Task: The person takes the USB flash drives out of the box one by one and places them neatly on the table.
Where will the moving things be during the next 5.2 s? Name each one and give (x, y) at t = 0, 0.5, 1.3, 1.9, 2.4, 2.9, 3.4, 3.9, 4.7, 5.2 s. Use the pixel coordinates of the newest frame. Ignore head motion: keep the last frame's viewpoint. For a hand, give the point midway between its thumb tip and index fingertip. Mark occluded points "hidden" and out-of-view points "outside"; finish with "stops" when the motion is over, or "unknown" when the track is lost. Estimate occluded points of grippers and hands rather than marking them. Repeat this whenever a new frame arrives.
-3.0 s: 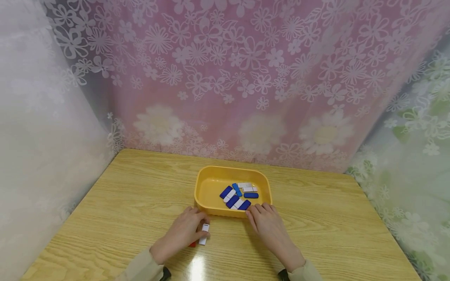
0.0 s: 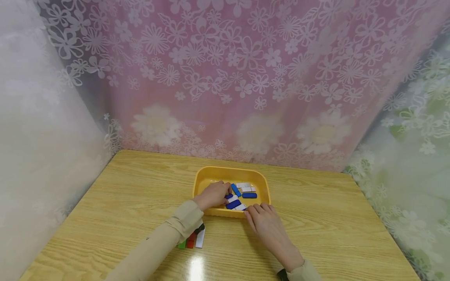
dark blue USB drive: (227, 197) (227, 199) (225, 189) (212, 198) (212, 226) (212, 236) (210, 238) (207, 241) stops
left hand: (234, 197) (233, 202) (235, 186) (223, 192) (224, 218) (222, 230) (220, 230) (217, 236) (226, 199) (237, 194)

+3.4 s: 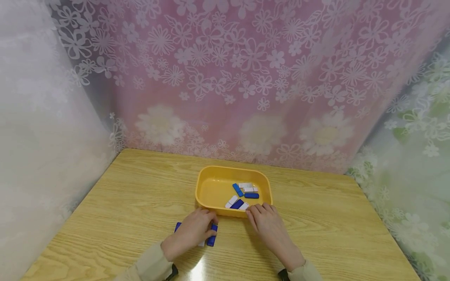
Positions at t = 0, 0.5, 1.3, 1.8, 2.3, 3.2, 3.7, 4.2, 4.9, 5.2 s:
rounded white USB drive: (231, 202) (231, 202) (231, 202) (231, 202) (233, 200) (229, 190) (227, 191) (228, 196) (225, 220) (224, 235)
left hand: (222, 229) (219, 235) (228, 198) (240, 193) (239, 200) (237, 189) (237, 186) (237, 190) (234, 212) (233, 228)

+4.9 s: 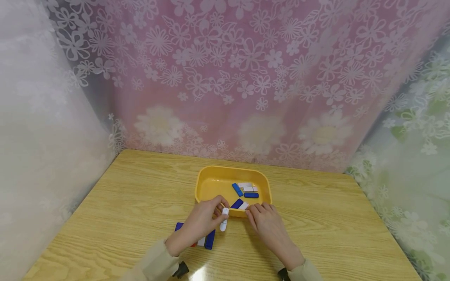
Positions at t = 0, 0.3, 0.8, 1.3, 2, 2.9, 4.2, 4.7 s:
rounded white USB drive: (224, 219) (223, 235) (220, 238) stops
dark blue USB drive: (237, 204) (237, 204) (237, 204) (237, 204) (237, 204) (238, 203) (232, 199) (230, 192)
left hand: (233, 212) (232, 228) (229, 234) (229, 233) (237, 196) (245, 202) (238, 201) (239, 188)

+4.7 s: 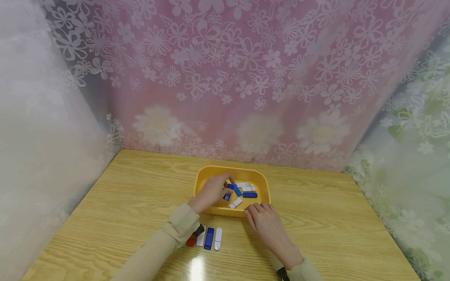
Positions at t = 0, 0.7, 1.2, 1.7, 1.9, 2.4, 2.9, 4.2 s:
dark blue USB drive: (229, 192) (231, 201) (231, 223) (229, 237) (229, 236) (227, 238) stops
left hand: (238, 188) (240, 196) (241, 217) (239, 232) (237, 232) (238, 240) (237, 231) (217, 209)

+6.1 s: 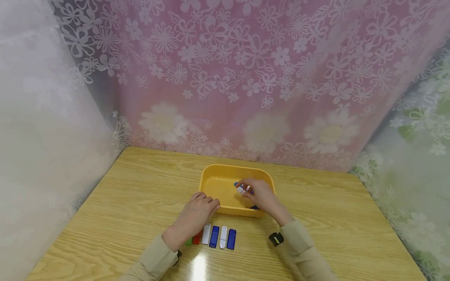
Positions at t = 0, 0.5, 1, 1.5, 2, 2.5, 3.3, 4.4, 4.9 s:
white capped USB drive: (242, 190) (249, 196) (248, 217) (243, 236) (242, 239) stops
dark blue USB drive: (255, 207) (255, 207) (255, 207) (255, 207) (255, 207) (255, 207) (255, 207) (249, 201) (251, 190)
right hand: (243, 191) (251, 192) (250, 218) (245, 236) (244, 238) (244, 230) (257, 200) (250, 203) (251, 188)

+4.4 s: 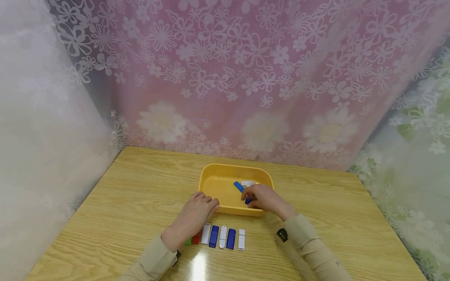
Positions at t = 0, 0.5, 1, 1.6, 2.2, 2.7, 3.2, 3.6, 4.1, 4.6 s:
dark blue USB drive: (249, 201) (250, 190) (255, 194) (255, 228) (253, 239) (250, 241) stops
right hand: (250, 203) (251, 188) (256, 189) (256, 223) (255, 234) (253, 235) (258, 221) (262, 195) (255, 190) (254, 194)

